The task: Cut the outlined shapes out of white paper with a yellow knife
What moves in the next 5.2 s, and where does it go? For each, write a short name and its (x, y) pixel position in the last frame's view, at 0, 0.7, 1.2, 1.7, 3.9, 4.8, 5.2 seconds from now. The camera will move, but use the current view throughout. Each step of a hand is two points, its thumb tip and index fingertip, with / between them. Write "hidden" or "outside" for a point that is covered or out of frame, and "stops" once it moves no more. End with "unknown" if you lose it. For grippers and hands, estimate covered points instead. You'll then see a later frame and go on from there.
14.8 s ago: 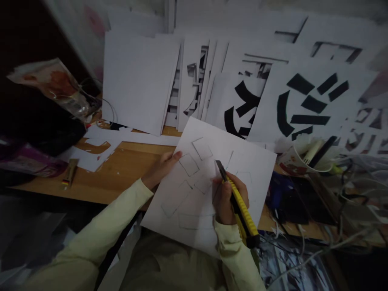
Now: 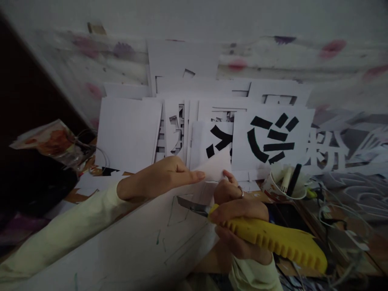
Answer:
white paper sheet with outlined shapes: (150, 251) (151, 249) (152, 245) (154, 241) (149, 245) (169, 227) (170, 227)
yellow utility knife: (261, 233) (259, 224) (251, 221) (251, 215) (263, 226) (245, 216) (225, 230)
left hand: (213, 180)/(170, 181) (211, 177)/(171, 182) (207, 173)/(171, 180) (206, 171)/(172, 177) (193, 175)/(170, 189) (181, 179)/(170, 179) (181, 179)/(173, 181)
right hand: (213, 231)/(209, 220) (219, 226)/(215, 218) (212, 225)/(209, 218) (207, 215)/(206, 210) (235, 217)/(226, 211) (220, 197)/(215, 193) (206, 203)/(205, 201)

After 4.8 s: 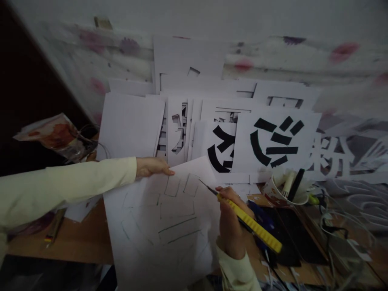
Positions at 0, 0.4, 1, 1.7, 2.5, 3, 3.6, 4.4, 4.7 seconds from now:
white paper sheet with outlined shapes: (167, 226) (169, 226) (168, 225) (170, 223) (175, 220) (176, 228) (179, 237) (180, 233) (179, 228)
yellow utility knife: (246, 219) (223, 232) (215, 229) (216, 230) (223, 233) (217, 241) (199, 243) (195, 238) (194, 231)
left hand: (181, 179)/(170, 177) (181, 179)/(173, 180) (178, 178)/(172, 181) (179, 176)/(174, 179) (166, 180)/(164, 182) unknown
right hand: (221, 199)/(216, 194) (206, 204)/(204, 202) (197, 204)/(196, 200) (199, 205)/(198, 202) (202, 211)/(204, 207) (197, 223)/(200, 216) (184, 217)/(185, 219) (184, 221)/(179, 219) (181, 224)/(181, 217)

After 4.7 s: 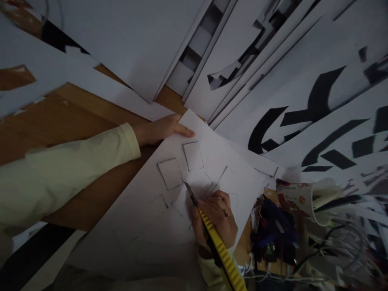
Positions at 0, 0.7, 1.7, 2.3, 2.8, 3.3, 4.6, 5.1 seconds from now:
yellow utility knife: (216, 242) (214, 236) (222, 221) (216, 221) (215, 223) (214, 227) (219, 227) (213, 225)
left hand: (197, 135)/(195, 131) (198, 135)/(194, 127) (203, 137)/(194, 129) (202, 138)/(191, 130) (201, 137)/(190, 129) (202, 138)/(190, 130) stops
right hand: (188, 210)/(194, 203) (193, 203)/(192, 199) (196, 184)/(193, 195) (196, 187)/(191, 196) (196, 191)/(193, 200) (197, 197)/(193, 205) (195, 196)/(192, 201) (195, 197)/(191, 198)

